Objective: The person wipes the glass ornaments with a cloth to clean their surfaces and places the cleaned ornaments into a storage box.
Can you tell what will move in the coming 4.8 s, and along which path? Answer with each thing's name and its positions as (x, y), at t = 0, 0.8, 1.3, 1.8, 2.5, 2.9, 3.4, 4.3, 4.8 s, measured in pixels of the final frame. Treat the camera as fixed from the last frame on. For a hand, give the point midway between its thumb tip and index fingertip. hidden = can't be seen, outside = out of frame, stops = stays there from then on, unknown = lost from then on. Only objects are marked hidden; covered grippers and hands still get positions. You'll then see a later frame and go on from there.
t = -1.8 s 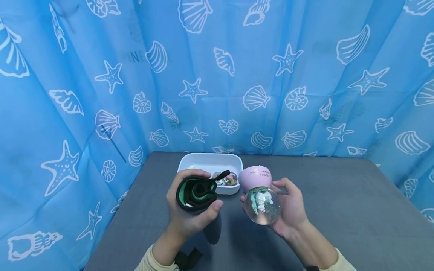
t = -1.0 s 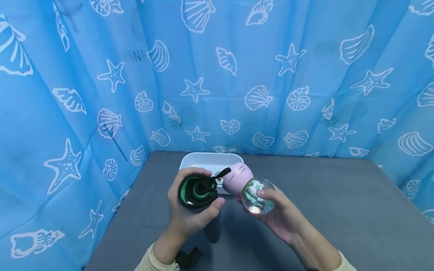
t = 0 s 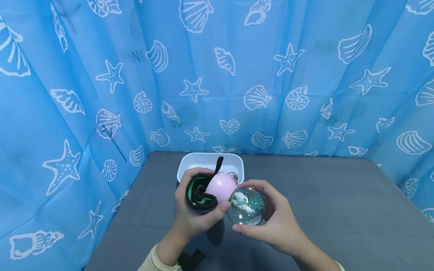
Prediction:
rolled gray and green cloth: (201, 196) (199, 198) (199, 198) (200, 199) (216, 193) (215, 193) (218, 199) (217, 194) (218, 194)
large snow globe with pink base: (236, 199) (232, 204) (232, 204) (234, 203) (245, 191) (247, 191) (253, 193) (252, 190) (253, 189)
left hand: (223, 187) (215, 190) (203, 191) (207, 193) (226, 183) (228, 187) (235, 193) (232, 188) (232, 188)
right hand: (242, 203) (240, 214) (240, 210) (241, 210) (256, 197) (257, 198) (266, 186) (261, 197) (262, 195)

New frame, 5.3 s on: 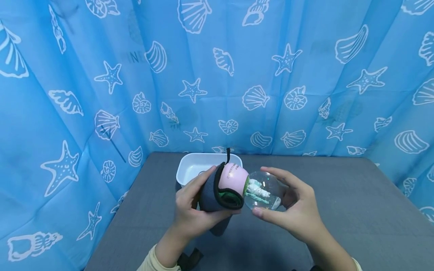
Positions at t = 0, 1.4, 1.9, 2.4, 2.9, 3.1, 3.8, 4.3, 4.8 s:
right hand: (261, 189) (260, 196) (262, 198) (262, 194) (263, 190) (264, 190) (271, 178) (268, 181) (265, 180)

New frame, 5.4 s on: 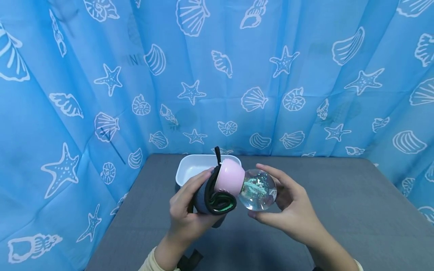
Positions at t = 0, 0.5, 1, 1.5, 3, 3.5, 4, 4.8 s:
rolled gray and green cloth: (211, 197) (211, 197) (211, 198) (214, 199) (214, 198) (204, 191) (199, 185) (198, 182)
large snow globe with pink base: (248, 185) (248, 186) (248, 188) (250, 189) (256, 178) (255, 173) (255, 164) (236, 153)
left hand: (224, 188) (226, 189) (226, 190) (228, 191) (224, 187) (216, 181) (210, 176) (211, 174)
right hand: (259, 190) (257, 190) (257, 191) (258, 188) (270, 173) (270, 172) (267, 163) (244, 150)

